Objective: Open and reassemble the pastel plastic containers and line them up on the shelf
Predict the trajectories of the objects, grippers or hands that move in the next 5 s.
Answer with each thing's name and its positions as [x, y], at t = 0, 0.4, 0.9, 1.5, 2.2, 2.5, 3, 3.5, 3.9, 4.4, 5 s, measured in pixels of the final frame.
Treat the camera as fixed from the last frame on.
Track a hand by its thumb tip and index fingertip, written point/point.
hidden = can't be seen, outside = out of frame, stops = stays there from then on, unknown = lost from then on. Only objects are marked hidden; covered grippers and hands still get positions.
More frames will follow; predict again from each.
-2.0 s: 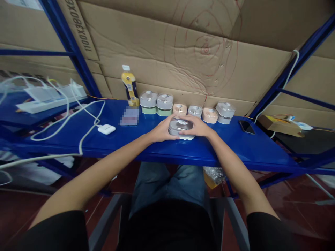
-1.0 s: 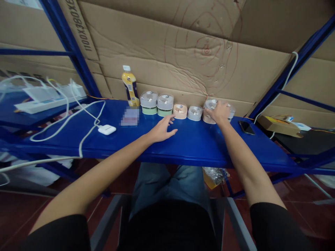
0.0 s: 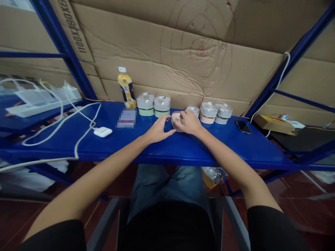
peach plastic container with clear lid: [178, 121] [176, 129] [176, 130] [176, 127] [177, 128] [175, 128] [177, 128] [175, 113] [178, 111] stops
gray plastic container with clear lid: [162, 102] [162, 102] [162, 102] [162, 102] [162, 102] [162, 102] [162, 102] [162, 102] [161, 103] [164, 100] [177, 128]
left hand: [174, 131]/[172, 117] [175, 141]/[172, 115] [176, 138]/[175, 124] [174, 130]/[173, 127] [176, 135]/[172, 122] [176, 139]/[170, 114] [172, 134]/[169, 116] [166, 125]/[164, 116] [159, 121]/[157, 113] [161, 118]/[156, 112] [175, 136]/[173, 117]
right hand: [173, 122]/[178, 117] [171, 138]/[168, 118] [187, 122]/[188, 112] [190, 123]/[193, 115] [178, 132]/[175, 117] [173, 133]/[167, 120] [178, 138]/[176, 120] [180, 116]/[182, 111] [157, 106]/[167, 99] [160, 102]/[171, 97] [185, 139]/[178, 120]

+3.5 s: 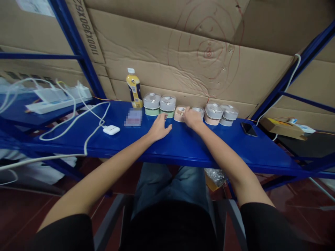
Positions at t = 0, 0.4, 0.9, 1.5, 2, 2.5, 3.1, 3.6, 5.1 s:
gray plastic container with clear lid: [167, 103] [166, 103] [170, 100] [182, 128] [181, 130] [172, 116] [181, 129] [181, 129] hidden
green plastic container with clear lid: [168, 114] [168, 114] [168, 114] [168, 114] [168, 114] [168, 114] [168, 114] [168, 114] [167, 121]
left hand: [171, 125]/[169, 116] [164, 121]/[162, 114] [166, 118]/[162, 112] [179, 136]/[178, 117] [181, 138]/[181, 124] [170, 121]/[168, 120] [181, 140]/[178, 116] [180, 141]/[178, 119] [172, 128]/[167, 117]
right hand: [185, 117]/[186, 112] [163, 107]/[173, 100] [165, 102]/[176, 98] [190, 140]/[182, 121] [188, 124]/[189, 114] [197, 118]/[198, 113] [179, 136]/[175, 121] [178, 137]/[174, 122] unknown

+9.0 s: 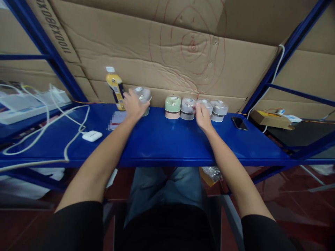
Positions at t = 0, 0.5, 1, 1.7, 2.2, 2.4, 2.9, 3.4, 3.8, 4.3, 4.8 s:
gray plastic container with clear lid: [142, 95] [172, 127] [172, 130] [156, 119] [168, 130] [168, 130] [167, 132] [146, 122] [154, 110] stops
green plastic container with clear lid: [145, 111] [145, 111] [145, 111] [145, 111] [145, 111] [145, 111] [145, 111] [145, 111] [145, 111] [140, 108] [160, 122]
left hand: [151, 101]/[135, 93] [173, 140]/[172, 116] [172, 139]/[174, 123] [158, 125]/[156, 119] [172, 139]/[169, 115] [172, 140]/[170, 116] [173, 141]/[173, 118] [160, 128]/[145, 117] [166, 119]/[157, 106] [149, 111]/[136, 102] [166, 130]/[164, 104]
right hand: [196, 102]/[189, 108] [171, 140]/[169, 116] [180, 116]/[182, 111] [184, 118]/[189, 116] [173, 136]/[168, 120] [172, 136]/[167, 121] [172, 139]/[167, 122] [175, 121]/[177, 116] [175, 123]/[177, 120] [175, 124]/[176, 122] [173, 127]/[176, 105]

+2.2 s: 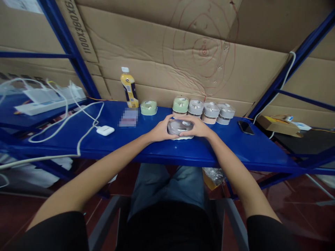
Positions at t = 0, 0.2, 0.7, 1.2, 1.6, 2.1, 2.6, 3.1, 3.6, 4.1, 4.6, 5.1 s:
gray plastic container with clear lid: [180, 128] [180, 128] [180, 130] [160, 120] [167, 109] stops
green plastic container with clear lid: [149, 108] [149, 108] [149, 108] [149, 108] [149, 108] [152, 106] [181, 119] [185, 129] [182, 128] [180, 125] [180, 129] [175, 113]
left hand: [179, 138]/[177, 116] [179, 139]/[177, 116] [179, 141]/[181, 118] [167, 127]/[154, 116] [173, 119]/[165, 106] [157, 111]/[145, 102] [173, 129]/[173, 104] [181, 140]/[182, 115] [178, 131]/[179, 128] [177, 130]/[177, 116] [180, 139]/[180, 118] [174, 121]/[167, 107]
right hand: [180, 136]/[176, 120] [178, 136]/[175, 120] [178, 138]/[174, 122] [183, 121]/[184, 117] [182, 123]/[183, 121] [182, 124]/[183, 122] [180, 127]/[185, 106] [180, 134]/[180, 116] [192, 119]/[197, 109] [188, 126]/[188, 111] [178, 139]/[174, 122] [195, 112]/[193, 105]

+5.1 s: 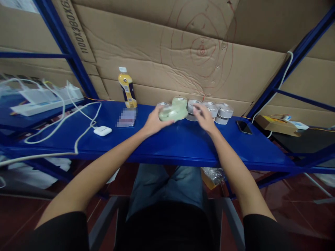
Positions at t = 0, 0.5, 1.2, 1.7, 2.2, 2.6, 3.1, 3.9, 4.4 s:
gray plastic container with clear lid: [211, 109] [211, 109] [201, 108] [194, 107] stops
peach plastic container with clear lid: [177, 115] [177, 115] [169, 114] [163, 114] stops
gray plastic container with clear lid: [193, 107] [193, 107] [185, 106] [179, 105] stops
green plastic container with clear lid: [180, 102] [180, 102] [170, 104] [163, 103] stops
gray plastic container with clear lid: [163, 106] [163, 106] [156, 113] [149, 112] stops
green plastic container with clear lid: [173, 113] [163, 101] [155, 102] [148, 102] [149, 100] [146, 101] stops
gray plastic container with clear lid: [225, 110] [222, 110] [215, 109] [208, 107] [221, 96] [182, 123] [181, 129] [166, 121] [174, 124]
gray plastic container with clear lid: [222, 120] [220, 120] [212, 119] [205, 118] [207, 114] stops
gray plastic container with clear lid: [192, 117] [192, 117] [184, 116] [178, 115] stops
peach plastic container with clear lid: [208, 120] [208, 120] [199, 119] [192, 118] stops
left hand: [172, 121]/[165, 107] [167, 102]/[155, 97] [150, 98]/[147, 98] [144, 96]/[140, 97] [158, 97]/[150, 88] [177, 132]/[178, 114] [179, 139]/[178, 118] [163, 126]/[162, 123] [172, 131]/[172, 121]
right hand: [193, 112]/[191, 105] [230, 108]/[234, 108] [216, 109]/[218, 106] [202, 114]/[215, 103] [214, 103]/[227, 96] [191, 134]/[185, 115] [179, 131]/[180, 118] [197, 134]/[196, 123] [193, 125]/[193, 111]

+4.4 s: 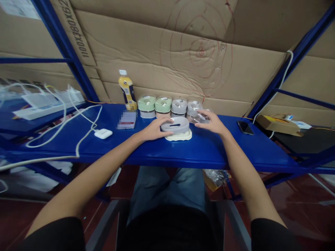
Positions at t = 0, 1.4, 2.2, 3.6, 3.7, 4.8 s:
gray plastic container with clear lid: [175, 125] [182, 130] [225, 126] [221, 117] stops
gray plastic container with clear lid: [208, 113] [208, 113] [208, 113] [180, 133] [179, 133] [172, 123]
left hand: [173, 133]/[173, 123] [180, 142]/[182, 117] [180, 139]/[180, 130] [180, 147]/[181, 120] [180, 146]/[181, 121] [171, 129]/[171, 119]
right hand: [194, 126]/[194, 113] [180, 141]/[175, 123] [222, 129]/[233, 126] [181, 145]/[179, 122] [177, 145]/[175, 122] [195, 129]/[196, 117]

